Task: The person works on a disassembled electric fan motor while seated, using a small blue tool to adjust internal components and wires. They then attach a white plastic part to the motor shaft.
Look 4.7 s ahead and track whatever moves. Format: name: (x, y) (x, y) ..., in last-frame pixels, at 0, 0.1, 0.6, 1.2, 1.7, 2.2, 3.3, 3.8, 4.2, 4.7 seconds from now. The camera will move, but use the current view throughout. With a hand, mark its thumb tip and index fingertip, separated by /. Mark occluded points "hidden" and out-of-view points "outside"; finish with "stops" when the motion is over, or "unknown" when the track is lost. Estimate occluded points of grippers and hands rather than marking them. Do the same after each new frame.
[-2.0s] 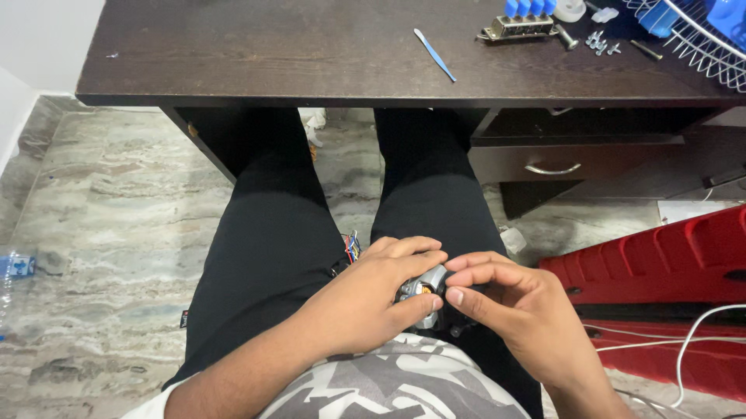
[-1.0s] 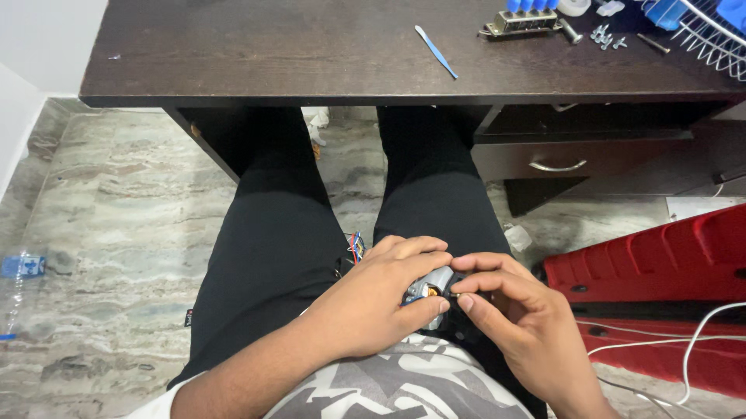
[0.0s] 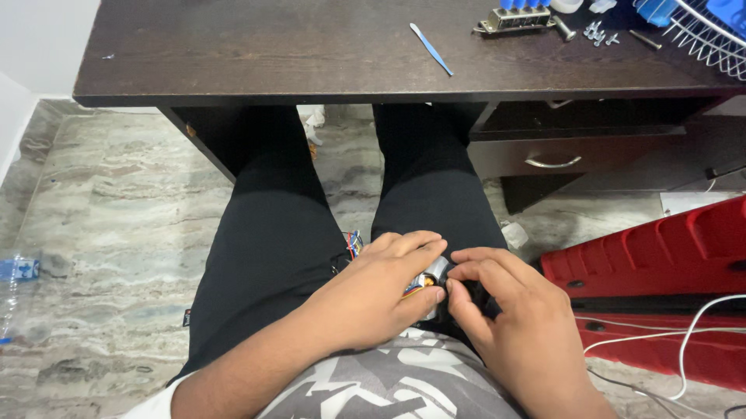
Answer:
electric fan motor: (432, 283) (433, 283) (462, 283) (461, 282) (459, 281) (460, 281) (458, 283) (444, 282) (446, 288) (449, 279)
left hand: (439, 299)/(440, 245) (439, 302)/(438, 241) (464, 315)/(462, 240) (461, 311)/(458, 241) (458, 308)/(464, 258) (456, 308)/(459, 264) (454, 315)/(461, 266) (451, 300)/(457, 257) (447, 299)/(455, 256) (451, 296)/(454, 247)
right hand: (451, 289)/(460, 273) (450, 290)/(462, 274) (480, 297)/(485, 281) (481, 304)/(479, 292) (481, 303)/(478, 291) (479, 308)/(478, 288) (479, 300)/(477, 285) (466, 289)/(465, 277) (484, 286)/(474, 269) (470, 296)/(476, 281)

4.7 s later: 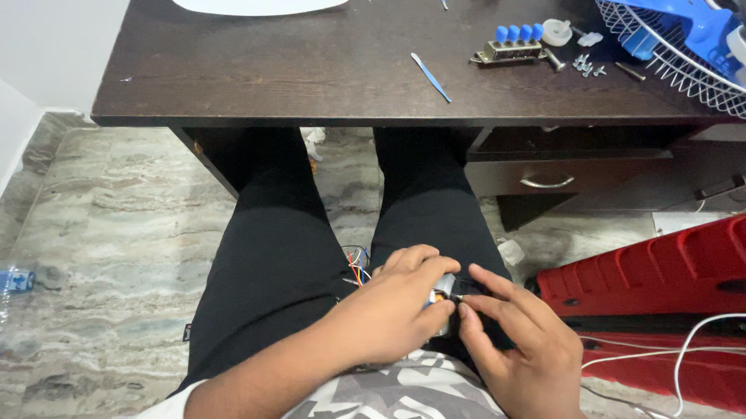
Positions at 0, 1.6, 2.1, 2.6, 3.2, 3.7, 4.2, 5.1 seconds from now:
electric fan motor: (446, 296) hidden (415, 271) (423, 263) (419, 261) (413, 255) (406, 274) (405, 264)
small blue tool with metal tip: (431, 77) (431, 77) (431, 77) (431, 77) (441, 89) (449, 203) (459, 247) (444, 252)
left hand: (448, 313)/(451, 264) (437, 273)/(438, 258) (409, 244)/(423, 236) (411, 237)/(416, 234) (420, 255)/(423, 231) (415, 253)/(418, 227) (413, 278)/(419, 247) (410, 270)/(415, 235)

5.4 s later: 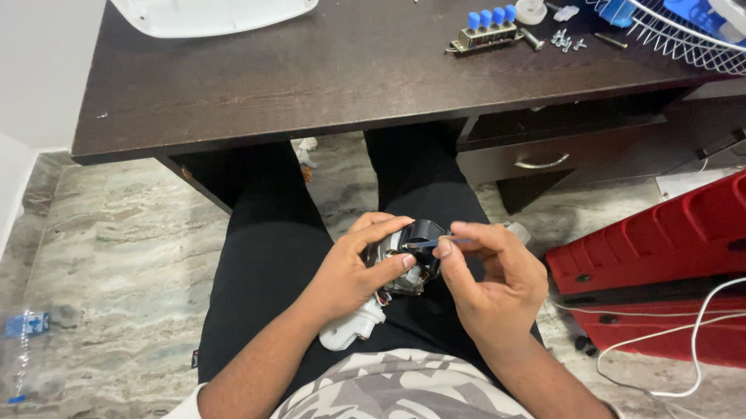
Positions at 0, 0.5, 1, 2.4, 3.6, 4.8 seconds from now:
electric fan motor: (403, 258) (405, 257) (406, 256) (408, 255) (457, 248) (458, 247)
small blue tool with metal tip: (432, 243) (418, 248) (436, 242) (433, 246) (495, 255) (489, 253)
left hand: (409, 265)/(411, 230) (408, 265)/(414, 223) (410, 264)/(415, 225) (411, 261)/(416, 224) (466, 265)/(468, 222) (467, 267)/(462, 230)
right hand: (443, 246)/(456, 228) (438, 261)/(432, 250) (451, 247)/(452, 227) (447, 253)/(449, 224) (502, 262)/(505, 251) (495, 259)/(499, 256)

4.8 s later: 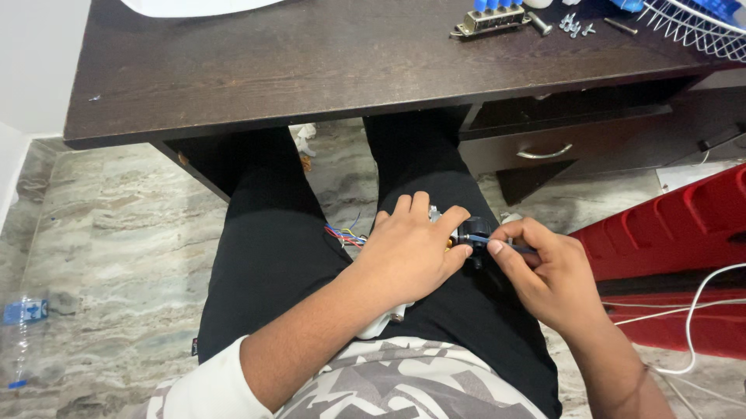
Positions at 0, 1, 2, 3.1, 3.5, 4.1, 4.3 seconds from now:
small blue tool with metal tip: (490, 242) (483, 244) (495, 246) (511, 248) (508, 250) (502, 233) (500, 226)
right hand: (496, 248)/(499, 245) (495, 247)/(495, 244) (495, 255)/(497, 245) (519, 280)/(499, 255) (500, 281)/(489, 252) (481, 266)/(485, 249) (480, 264)/(487, 248)

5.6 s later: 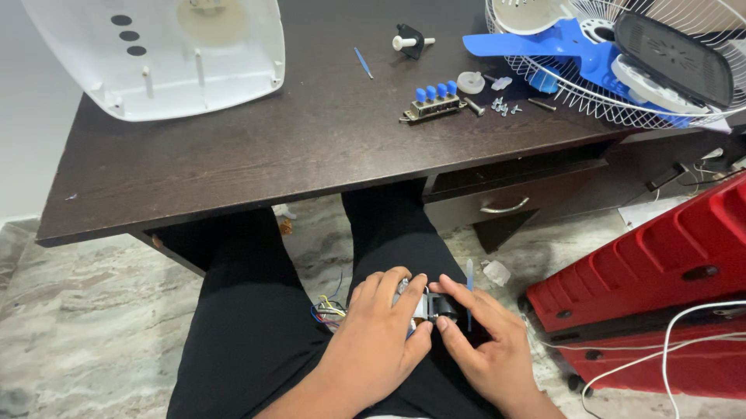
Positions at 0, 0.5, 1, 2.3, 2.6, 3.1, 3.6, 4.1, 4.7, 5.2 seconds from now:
electric fan motor: (427, 306) (424, 307) (417, 303) (416, 298) (398, 307) (379, 312) (378, 311) (375, 310) (370, 312) (372, 317)
small blue tool with metal tip: (470, 286) (468, 283) (448, 279) (500, 293) (496, 320) (408, 255) (400, 267) (396, 271) (388, 273) (383, 271)
left hand: (428, 331)/(419, 279) (428, 334)/(418, 278) (424, 328)/(418, 283) (414, 318)/(417, 276) (393, 305)/(396, 271) (382, 302)/(394, 279) (379, 300)/(393, 278) (380, 301)/(395, 275) (381, 300)/(381, 271) (375, 282)/(379, 278)
right hand: (441, 320)/(443, 277) (438, 321)/(443, 302) (434, 318)/(437, 304) (472, 310)/(469, 270) (471, 295)/(477, 252) (405, 256)/(424, 210) (401, 265)/(414, 230) (399, 268)/(415, 236) (388, 268)/(394, 241) (392, 272)/(380, 249)

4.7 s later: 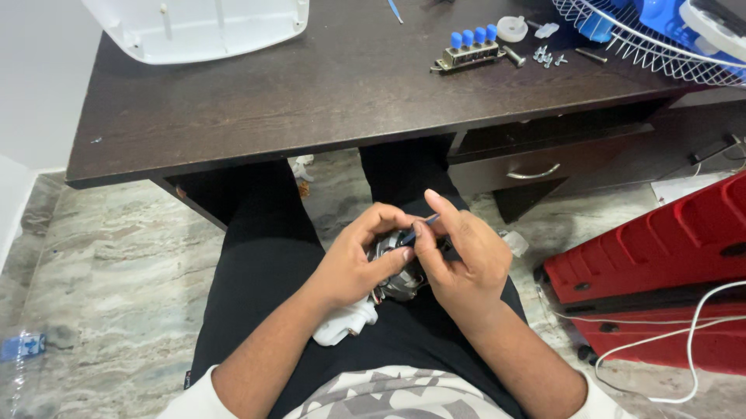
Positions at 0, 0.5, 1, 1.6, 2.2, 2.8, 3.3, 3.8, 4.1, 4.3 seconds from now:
small blue tool with metal tip: (420, 227) (414, 226) (407, 226) (400, 225) (400, 219) (396, 221) (413, 204) (407, 201) (404, 199) (396, 207)
left hand: (408, 256)/(410, 227) (402, 239)/(406, 234) (397, 233)/(409, 229) (390, 229)/(403, 225) (378, 216)/(395, 217) (393, 235)/(400, 224) (389, 227)/(400, 219) (392, 233)/(399, 224) (393, 231)/(402, 227) (388, 228)/(396, 222)
right hand: (419, 223)/(430, 193) (424, 226)/(413, 201) (410, 228)/(401, 228) (405, 212)/(403, 196) (411, 209)/(409, 192) (409, 211)/(410, 201) (400, 205)/(404, 215) (392, 198)/(414, 221) (387, 200)/(417, 227) (394, 199)/(393, 182)

